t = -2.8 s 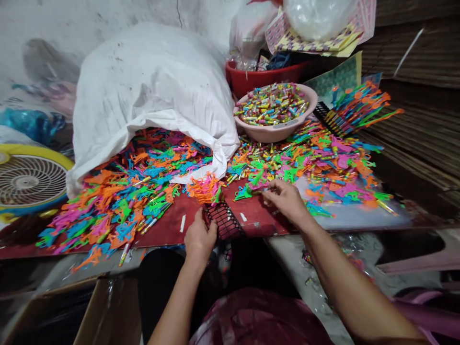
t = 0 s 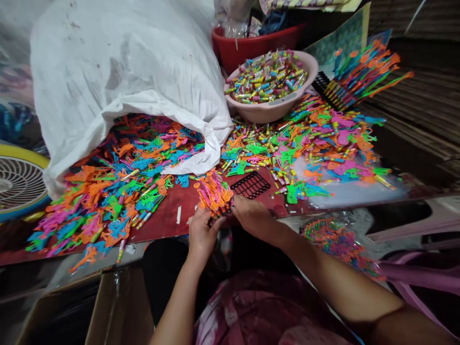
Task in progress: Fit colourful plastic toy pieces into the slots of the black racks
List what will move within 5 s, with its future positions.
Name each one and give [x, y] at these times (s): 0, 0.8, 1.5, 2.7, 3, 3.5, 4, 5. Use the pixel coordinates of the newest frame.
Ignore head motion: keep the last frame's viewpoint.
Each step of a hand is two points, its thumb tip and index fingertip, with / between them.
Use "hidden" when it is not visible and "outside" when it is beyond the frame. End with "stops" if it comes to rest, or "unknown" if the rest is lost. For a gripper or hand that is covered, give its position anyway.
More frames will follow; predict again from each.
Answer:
black slotted rack with toy pieces: [234, 194] [218, 197] [214, 205] [207, 202] [208, 204] [213, 201] [212, 203] [207, 192]
blue plastic toy piece: hidden hidden hidden [231, 194] [224, 192] [216, 191] [207, 195] hidden
left hand: [222, 216]/[221, 214] [197, 211]/[187, 200] [200, 203]/[198, 202] [200, 196]/[202, 191] [200, 196]/[202, 190] [201, 197]/[201, 190] [199, 197]/[201, 190] [208, 189]/[206, 191]
right hand: [236, 207]/[234, 206] [233, 227]/[227, 220] [256, 170]/[253, 173] [232, 197]/[229, 196] [220, 199]/[217, 194] [214, 200]/[216, 197] [211, 202]/[216, 203] [216, 199]/[214, 198]

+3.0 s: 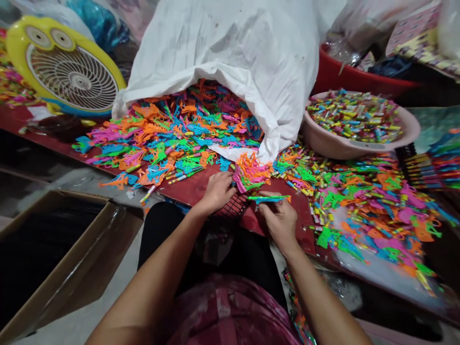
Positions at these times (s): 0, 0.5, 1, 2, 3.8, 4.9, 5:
black slotted rack with toy pieces: [236, 198] [241, 198] [239, 200] [248, 189] [254, 199] [259, 196] [260, 197]
blue plastic toy piece: [269, 198] [260, 193] [247, 191] hidden hidden hidden hidden
left hand: [236, 188]/[239, 183] [235, 189]/[237, 182] [234, 188]/[237, 182] [260, 188]/[255, 188] [245, 192]/[234, 178] [243, 204]/[222, 184] [243, 208]/[228, 187]
right hand: [262, 203]/[260, 196] [255, 200]/[254, 198] [250, 200]/[251, 202] [250, 199]/[248, 197] [310, 192]/[307, 191] [326, 184]/[319, 182] [330, 188]/[323, 189]

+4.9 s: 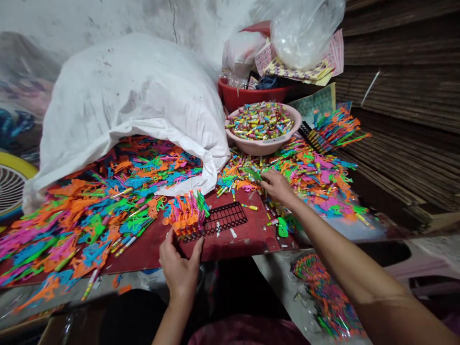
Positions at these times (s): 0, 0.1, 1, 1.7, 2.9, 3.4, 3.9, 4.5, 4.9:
black slotted rack with toy pieces: [211, 222] [210, 223] [210, 223] [210, 223] [220, 223] stops
green plastic toy gun: [254, 174] [256, 178] [229, 238] [231, 229] [224, 220] [224, 220] hidden hidden hidden
left hand: [198, 238]/[171, 229] [195, 244]/[170, 233] [248, 258]/[255, 270] [231, 262]/[230, 253] [203, 241]/[198, 247] [202, 241]/[200, 242] [203, 242]/[204, 238] [202, 243]/[203, 239] [203, 244]/[202, 242]
right hand: [262, 182]/[259, 182] [263, 185]/[260, 188] [247, 252]/[238, 246] [235, 245]/[239, 253] [221, 234]/[222, 240] [224, 235]/[226, 244] [222, 233]/[222, 235] [220, 232]/[222, 234] [221, 232]/[222, 230]

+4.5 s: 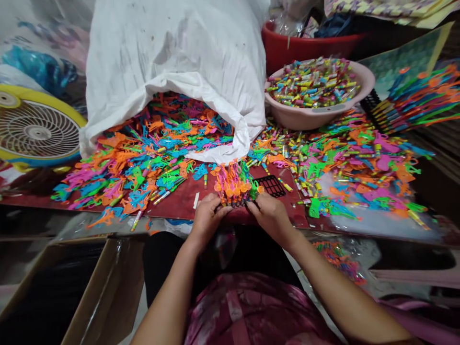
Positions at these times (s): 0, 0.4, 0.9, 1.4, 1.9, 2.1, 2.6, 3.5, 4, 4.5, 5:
black slotted rack with toy pieces: [250, 192] [250, 190] [262, 186] [264, 183] [268, 181] [266, 180] [265, 180] [246, 191] [245, 195] [231, 194] [228, 200]
left hand: [230, 207]/[230, 205] [231, 209]/[230, 207] [261, 191]/[259, 181] [257, 186]/[254, 184] [257, 187]/[252, 187] [255, 186]/[249, 189] [255, 185]/[248, 185] [227, 198]/[217, 188] [240, 201]/[194, 186] [217, 196]/[187, 179] [218, 188]/[209, 171]
right hand: [250, 201]/[251, 203] [250, 201]/[250, 200] [246, 201]/[243, 201] [247, 202]/[244, 203] [251, 185]/[246, 185] [248, 185]/[247, 188] [252, 197]/[245, 191] [238, 199]/[240, 203] [241, 204]/[236, 204] [249, 202]/[241, 204] [231, 186]/[229, 169]

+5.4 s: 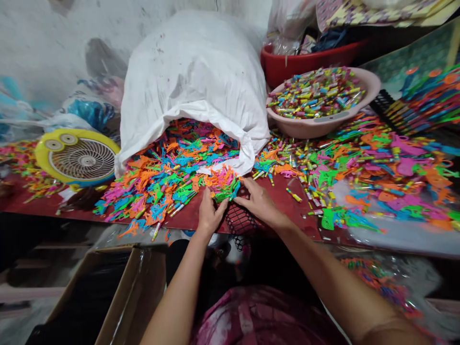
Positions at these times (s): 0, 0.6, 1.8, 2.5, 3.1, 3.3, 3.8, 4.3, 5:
black slotted rack with toy pieces: [233, 211] [234, 213] [234, 206] [234, 206] [229, 202] [227, 206] [221, 213] [218, 215] [229, 211]
green plastic toy gun: hidden hidden [298, 179] [253, 212] [264, 198] [261, 208] [256, 204] [251, 208] [239, 205]
left hand: [227, 198]/[220, 186] [232, 201]/[226, 196] [222, 216]/[221, 211] [265, 233]/[263, 226] [250, 232]/[248, 215] [237, 243]/[244, 223] [228, 244]/[237, 230] [229, 243]/[237, 232] [239, 218]/[231, 208]
right hand: [237, 197]/[234, 185] [307, 194]/[299, 190] [312, 191]/[305, 188] [273, 215]/[268, 202] [262, 203]/[259, 202] [256, 210]/[251, 207] [250, 214]/[253, 213] [247, 217]/[252, 221] [243, 214]/[246, 220]

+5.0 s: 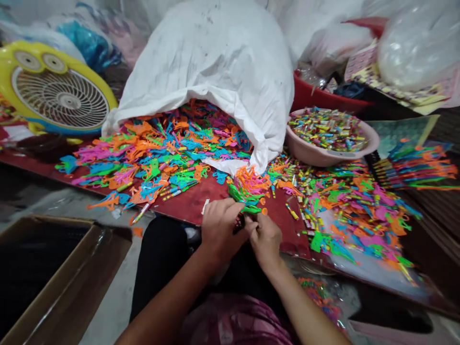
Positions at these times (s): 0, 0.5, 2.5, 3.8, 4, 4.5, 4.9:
black slotted rack with toy pieces: [243, 212] [250, 203] [249, 208] [270, 209] [270, 209] [268, 216] [268, 211]
green toy gun with yellow tip: [317, 241] [317, 241] [317, 241] [278, 225] [285, 229] [302, 226] [312, 218]
left hand: [251, 221]/[243, 209] [256, 201]/[251, 199] [243, 208]/[233, 194] [266, 236]/[267, 230] [269, 242]/[274, 236] [251, 204]/[240, 174] [251, 206]/[241, 181]
right hand: [250, 218]/[249, 224] [248, 214]/[245, 217] [345, 254]/[339, 239] [279, 236]/[273, 236] [281, 233]/[278, 238] [290, 231]/[287, 221] [298, 226]/[299, 220]

